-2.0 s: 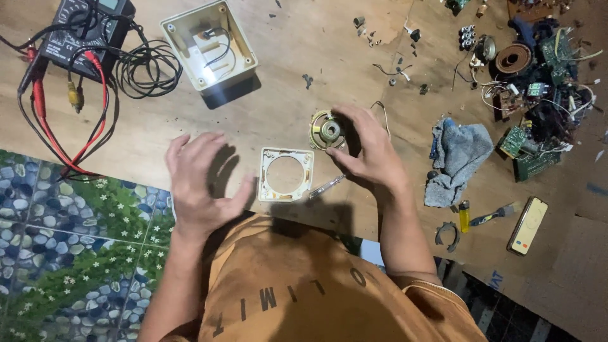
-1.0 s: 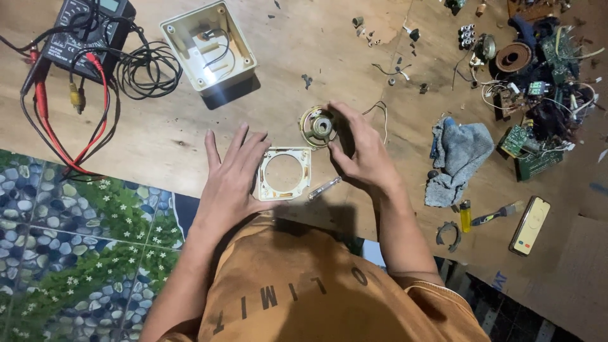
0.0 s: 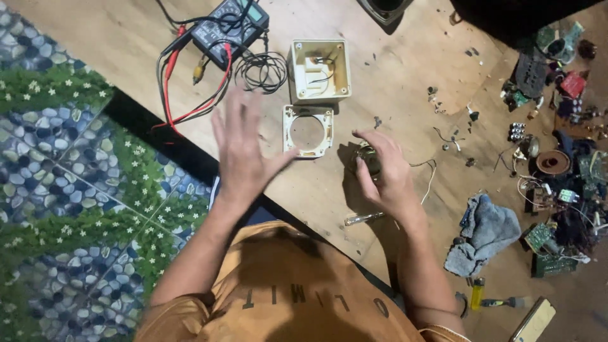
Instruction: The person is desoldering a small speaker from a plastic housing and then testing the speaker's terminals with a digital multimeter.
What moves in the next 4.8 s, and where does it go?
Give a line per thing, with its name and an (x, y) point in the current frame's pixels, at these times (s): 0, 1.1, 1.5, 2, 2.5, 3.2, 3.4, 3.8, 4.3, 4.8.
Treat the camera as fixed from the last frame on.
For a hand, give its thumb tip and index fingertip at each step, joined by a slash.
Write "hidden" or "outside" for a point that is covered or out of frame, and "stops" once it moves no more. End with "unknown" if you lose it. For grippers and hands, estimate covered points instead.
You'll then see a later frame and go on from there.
red test probe with lead: (172, 61) (177, 73) (170, 78) (137, 72) (148, 114) (140, 122) (157, 132) (170, 138) (195, 144) (304, 163)
black test probe with lead: (173, 46) (177, 52) (166, 65) (152, 53) (156, 124) (152, 92) (171, 101) (188, 107) (216, 112) (316, 146)
black digital multimeter: (230, 30) (230, 30) (230, 30) (230, 30) (230, 30) (222, 16) (224, 21) (229, 18) (228, 11) (246, 21)
left hand: (299, 148)/(259, 91) (219, 105)/(215, 118) (176, 115)/(170, 125) (169, 135)/(161, 130) (151, 124)/(101, 108) (143, 134)/(153, 139) (157, 143)/(165, 148) (173, 147)/(183, 147) (205, 153)/(209, 154) (307, 172)/(309, 172)
right hand: (358, 158)/(359, 133) (231, 100)/(213, 82) (236, 73)/(233, 70) (149, 83)/(131, 56) (147, 89)/(148, 86) (246, 28)/outside (246, 10)/(226, 9) (230, 10)/(233, 14) (237, 4)/(237, 16) (312, 164)/(316, 160)

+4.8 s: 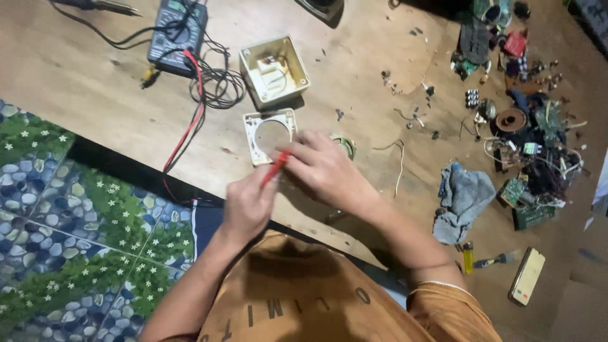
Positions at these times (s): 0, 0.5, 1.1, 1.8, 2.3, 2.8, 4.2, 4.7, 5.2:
small round speaker: (343, 146) (343, 146) (340, 150) (340, 161) (338, 162) stops
red test probe with lead: (275, 168) (309, 162) (323, 161) (331, 164) (332, 182) (330, 195) (312, 160) stops
black test probe with lead: (288, 150) (388, 162) hidden hidden hidden hidden (359, 158) stops
left hand: (278, 176)/(281, 176) (313, 175)/(307, 166) (316, 174)/(316, 173) (322, 176)/(328, 161) (338, 195)/(319, 200) (349, 202)/(340, 192) (307, 141)/(312, 162) stops
right hand: (280, 168)/(282, 163) (380, 159)/(375, 156) (354, 163)/(360, 135) (340, 171)/(349, 152) (341, 171)/(341, 165) (350, 186)/(344, 185) (362, 157)/(360, 156) (368, 157)/(363, 156) (368, 158)/(364, 157)

